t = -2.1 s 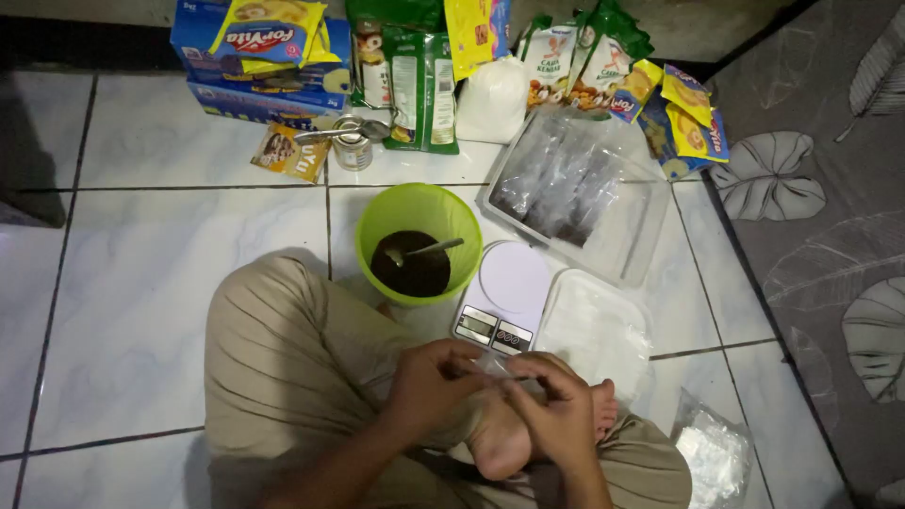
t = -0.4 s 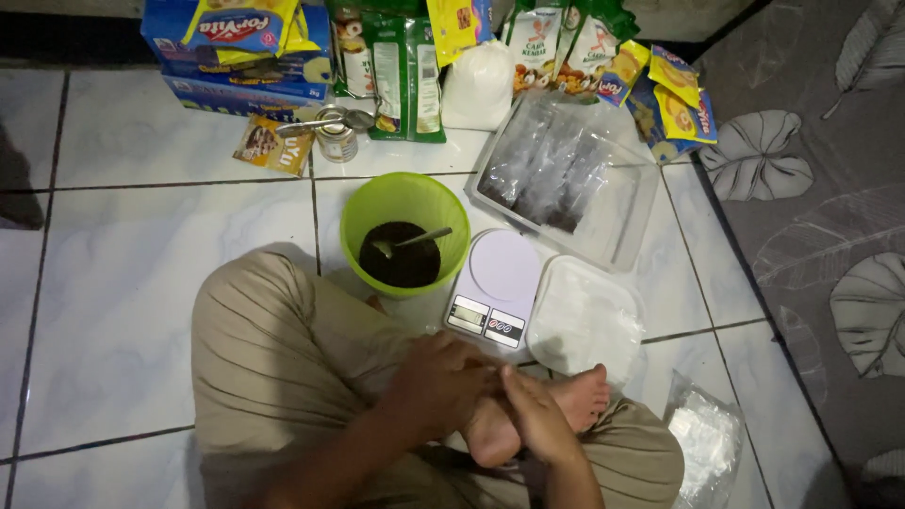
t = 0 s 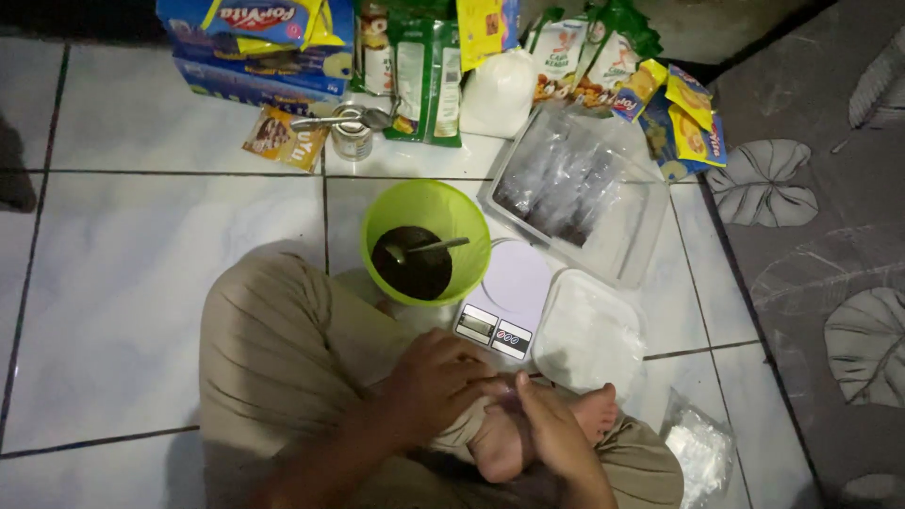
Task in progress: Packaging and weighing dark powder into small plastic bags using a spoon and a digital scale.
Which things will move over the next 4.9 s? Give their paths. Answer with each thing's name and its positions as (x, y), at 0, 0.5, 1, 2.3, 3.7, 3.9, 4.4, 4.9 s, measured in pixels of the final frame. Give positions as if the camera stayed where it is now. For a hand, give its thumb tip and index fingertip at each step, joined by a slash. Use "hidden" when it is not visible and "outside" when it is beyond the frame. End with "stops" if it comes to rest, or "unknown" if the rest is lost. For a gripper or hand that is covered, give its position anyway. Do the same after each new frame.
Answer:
metal spoon: (426, 249) (426, 249) (414, 256) (409, 250) (419, 226) (426, 215) (424, 247) (427, 243)
small clear plastic bag: (505, 386) (439, 319) (361, 263) (368, 253) (399, 228) (392, 227) (384, 233) (374, 228)
left hand: (501, 388)/(493, 380) (424, 321)/(419, 315) (358, 280)/(356, 275) (355, 270)/(356, 261) (398, 229)/(404, 226) (382, 231)/(387, 225) (363, 245)/(366, 241) (363, 237)/(361, 226)
right hand: (518, 375)/(484, 395) (520, 315)/(474, 325) (440, 269)/(428, 266) (428, 250)/(430, 264) (446, 244)/(458, 251) (470, 229)/(470, 243) (443, 244)/(451, 253) (415, 255)/(423, 264)

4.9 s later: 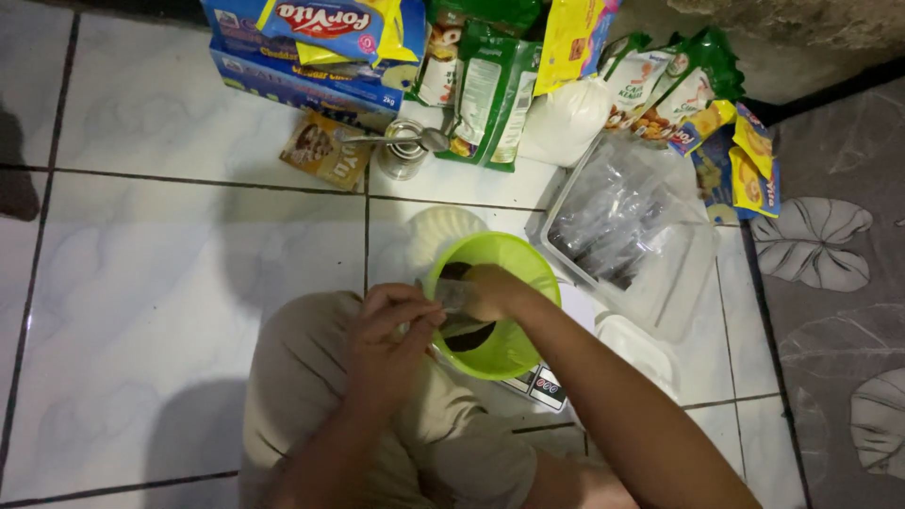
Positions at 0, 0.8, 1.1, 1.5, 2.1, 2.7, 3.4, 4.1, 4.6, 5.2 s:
metal spoon: (485, 295) (501, 299) (542, 307) (524, 306) (493, 299) (473, 294) stops
small clear plastic bag: (455, 304) (467, 313) (474, 316) (480, 319) (488, 315) (472, 310) (587, 429) (616, 481) (602, 457) (586, 341)
left hand: (441, 312)/(441, 302) (444, 324)/(441, 315) (454, 322)/(458, 310) (469, 317)/(469, 306) (480, 314)/(487, 308) (453, 316)/(457, 311) (587, 432)/(587, 400) (587, 456)/(617, 462) (559, 435)/(562, 435) outside/(602, 491)
right hand: (464, 299)/(469, 306) (526, 307)/(517, 309) (572, 316)/(561, 322) (552, 313)/(546, 318) (534, 321)/(531, 328) (513, 298)/(509, 294) (616, 406)/(601, 376) (646, 494)/(612, 467) (656, 478)/(636, 444) (615, 339)/(601, 339)

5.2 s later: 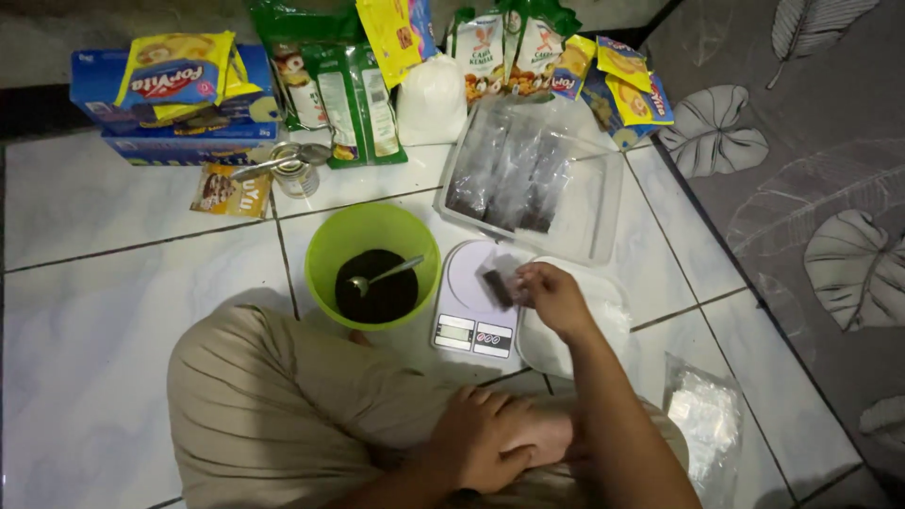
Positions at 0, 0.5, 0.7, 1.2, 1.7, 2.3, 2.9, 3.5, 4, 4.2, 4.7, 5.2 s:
small clear plastic bag: (502, 281) (493, 279) (494, 279) (495, 280) (501, 323) (442, 298) (423, 292) (418, 291) (420, 291) (421, 290) (424, 305) (521, 291)
left hand: (531, 453)/(531, 405) (527, 432)/(521, 397) (527, 429)/(516, 405) (525, 429)/(514, 408) (481, 373)/(451, 330) (431, 318)/(453, 313) (412, 313)/(440, 325) (413, 311)/(443, 321) (414, 313)/(444, 325) (412, 315)/(443, 317) (406, 309)/(408, 292) (505, 410)/(506, 390)
right hand: (526, 271)/(517, 276) (534, 260)/(534, 256) (532, 258)/(538, 260) (519, 270)/(528, 260) (524, 298)/(521, 301) (435, 261)/(413, 262) (419, 255)/(399, 260) (413, 255)/(398, 259) (418, 254)/(401, 259) (420, 254)/(400, 255) (440, 306)/(433, 248) (543, 264)/(528, 269)

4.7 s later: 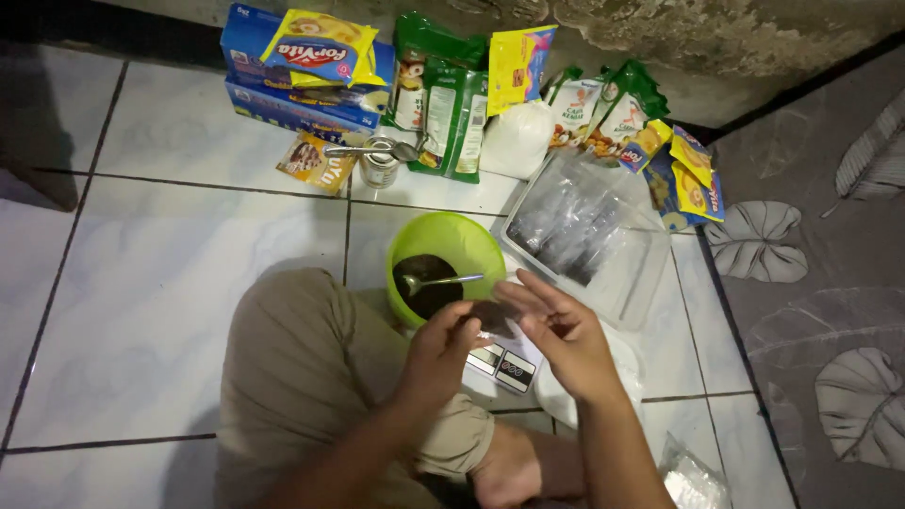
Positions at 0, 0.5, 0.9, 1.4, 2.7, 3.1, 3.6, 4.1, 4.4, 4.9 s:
small clear plastic bag: (496, 318) (569, 332) (536, 312) (539, 312) (571, 320) (517, 341) (491, 307) stops
left hand: (476, 317)/(476, 302) (529, 439)/(532, 421) (534, 454)/(529, 435) (537, 454)/(535, 437) (534, 421)/(533, 405) (498, 357)/(503, 354) (467, 322)/(489, 338) stops
right hand: (520, 324)/(524, 270) (598, 314)/(580, 314) (559, 307)/(552, 302) (580, 309)/(581, 314) (603, 324)/(603, 321) (543, 311)/(542, 312) (504, 270)/(480, 271) stops

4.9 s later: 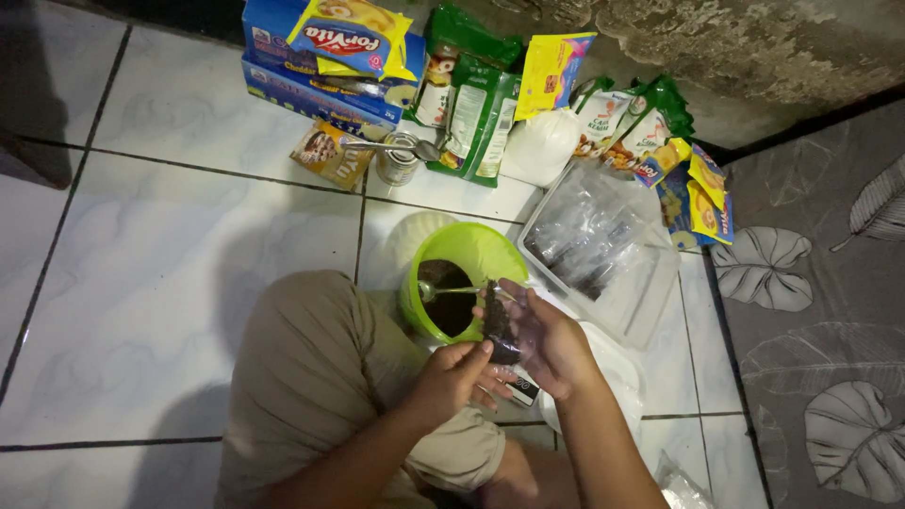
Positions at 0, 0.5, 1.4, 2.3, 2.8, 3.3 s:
small clear plastic bag: (506, 322) (529, 351) (557, 332) stops
left hand: (489, 344)/(504, 360) (501, 355)/(509, 342) (556, 503)/(566, 459) (569, 496)/(573, 454) (561, 497)/(572, 451) (562, 498)/(570, 453)
right hand: (530, 289)/(499, 284) (552, 360)/(555, 322) (582, 326)/(575, 333) (587, 334)/(577, 336) stops

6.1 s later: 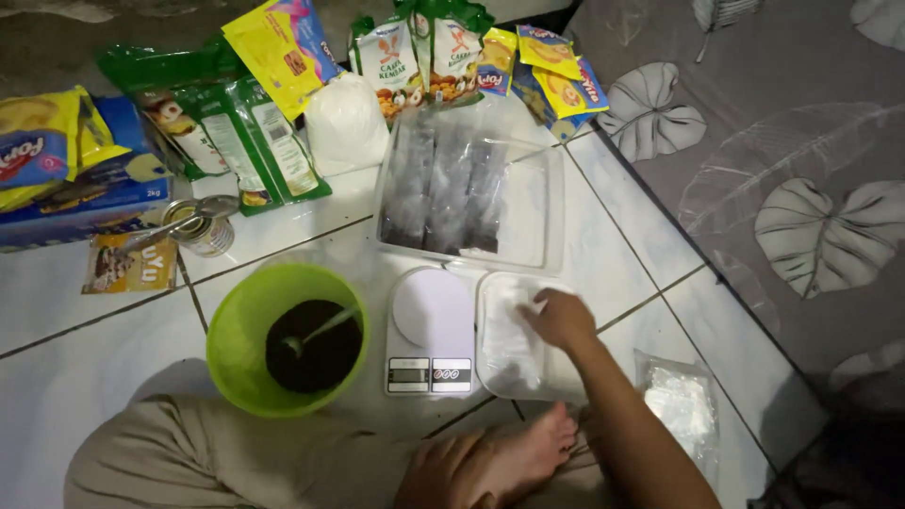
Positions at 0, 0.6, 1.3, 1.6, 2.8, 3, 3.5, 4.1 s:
small clear plastic bag: (515, 328) (522, 346) (441, 426) (437, 436) (421, 454) (421, 457) (424, 459) (179, 390)
left hand: (495, 496)/(492, 439) outside/(489, 459) (416, 436)/(413, 436) (421, 461)/(407, 443) (400, 460)/(386, 411) (403, 464)/(393, 447) (403, 467)/(408, 461) (156, 400)/(152, 409)
right hand: (517, 306)/(536, 299) (535, 324)/(535, 330) (467, 431)/(463, 399) (467, 410)/(472, 397) (458, 436)/(450, 462) (452, 440)/(432, 450) (444, 439)/(434, 458) (342, 361)/(319, 351)

